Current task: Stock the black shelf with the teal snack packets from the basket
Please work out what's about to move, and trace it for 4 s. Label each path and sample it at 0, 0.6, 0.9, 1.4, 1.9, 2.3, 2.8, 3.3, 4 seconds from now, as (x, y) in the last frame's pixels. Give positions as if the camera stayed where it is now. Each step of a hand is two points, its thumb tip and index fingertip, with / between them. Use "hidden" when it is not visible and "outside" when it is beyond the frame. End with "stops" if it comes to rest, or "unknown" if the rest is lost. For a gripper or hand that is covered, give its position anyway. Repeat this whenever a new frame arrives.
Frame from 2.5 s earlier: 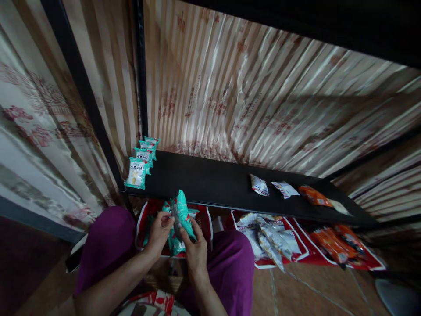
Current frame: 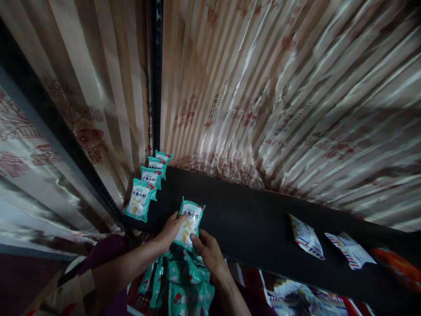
teal snack packet: (188, 224) (191, 190) (188, 178) (182, 168) (179, 165) (178, 163) stops
left hand: (187, 216)/(187, 216) (190, 190)/(187, 191) (184, 188)/(182, 181) (179, 184)/(176, 175) (179, 185)/(175, 174) (178, 185)/(175, 174) (177, 183)/(174, 172) (176, 184)/(176, 172) (176, 189)/(181, 179)
right hand: (191, 232)/(188, 234) (192, 200)/(191, 204) (191, 189)/(190, 194) (185, 177)/(186, 176) (182, 174)/(182, 173) (182, 173)/(183, 172) (181, 172)/(184, 171) (181, 173)/(183, 170) (186, 177)/(186, 175)

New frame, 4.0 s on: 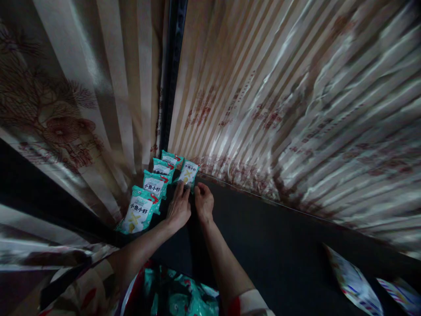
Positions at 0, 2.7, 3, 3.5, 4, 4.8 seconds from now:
teal snack packet: (188, 173) (187, 188) stops
teal snack packet: (191, 306) outside outside outside outside outside
left hand: (184, 203)/(190, 190) outside outside outside outside outside
right hand: (197, 188)/(197, 185) outside outside outside outside outside

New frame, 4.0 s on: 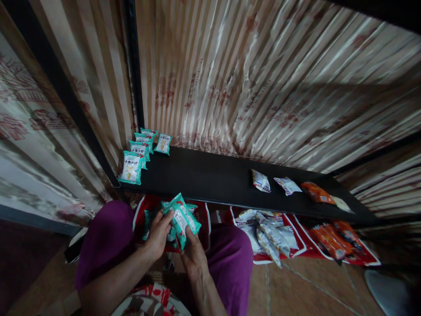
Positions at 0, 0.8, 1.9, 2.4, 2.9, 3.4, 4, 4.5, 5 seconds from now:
teal snack packet: (182, 219) (174, 224) (172, 224) (173, 219) (176, 219) (172, 221) (168, 223) (164, 221) (163, 231)
right hand: (188, 227)/(187, 223) (181, 232)/(178, 229) (178, 231)/(176, 229) (176, 230)/(179, 227) (174, 234)/(180, 224) (176, 240)/(177, 224) (176, 243)/(166, 229) (173, 246)/(167, 229) unknown

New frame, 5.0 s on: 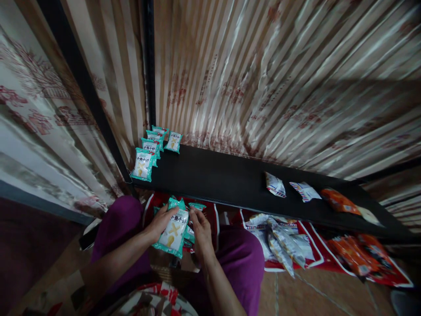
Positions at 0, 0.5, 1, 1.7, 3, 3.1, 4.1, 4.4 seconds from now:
teal snack packet: (174, 229) (176, 229) (182, 217) (176, 198) (182, 163) (181, 160) (173, 148) (173, 144)
left hand: (181, 208)/(178, 209) (184, 208)/(182, 210) (180, 216)/(182, 217) (175, 197)/(176, 200) (176, 168)/(174, 165) (176, 167)/(174, 163) (171, 162)/(168, 151) (172, 164)/(170, 152)

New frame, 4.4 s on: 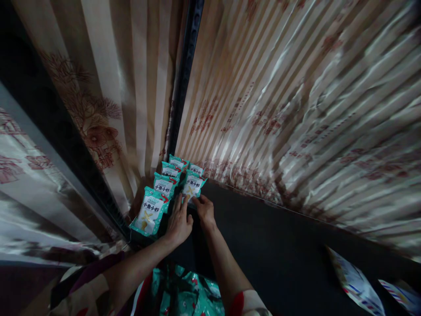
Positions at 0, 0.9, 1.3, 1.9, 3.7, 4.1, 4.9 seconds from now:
teal snack packet: (209, 306) (209, 306) (209, 306) (209, 306) (191, 295) (186, 292) (185, 290)
left hand: (187, 216)/(187, 196) (186, 216)/(187, 197) (185, 215)/(188, 196) (186, 217)/(189, 200) outside outside outside
right hand: (194, 197)/(193, 195) (191, 197)/(196, 189) (192, 198)/(196, 190) (193, 202)/(198, 194) outside unknown

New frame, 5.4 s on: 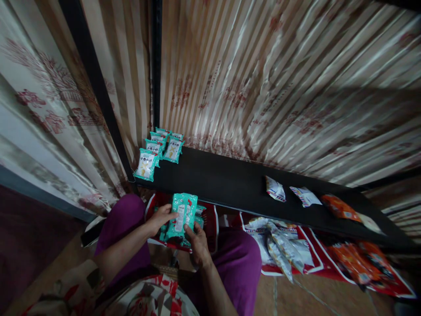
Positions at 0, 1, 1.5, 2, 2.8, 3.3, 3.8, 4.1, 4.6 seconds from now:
teal snack packet: (182, 216) (184, 211) (184, 212) (183, 212) (175, 214) (173, 210) (173, 211) stops
right hand: (186, 225)/(185, 219) (186, 220)/(187, 216) (185, 221)/(187, 218) (181, 223)/(184, 221) (172, 236)/(175, 222) (172, 243)/(170, 224) (184, 226)/(185, 220) (182, 224)/(181, 221) (180, 224)/(176, 221)

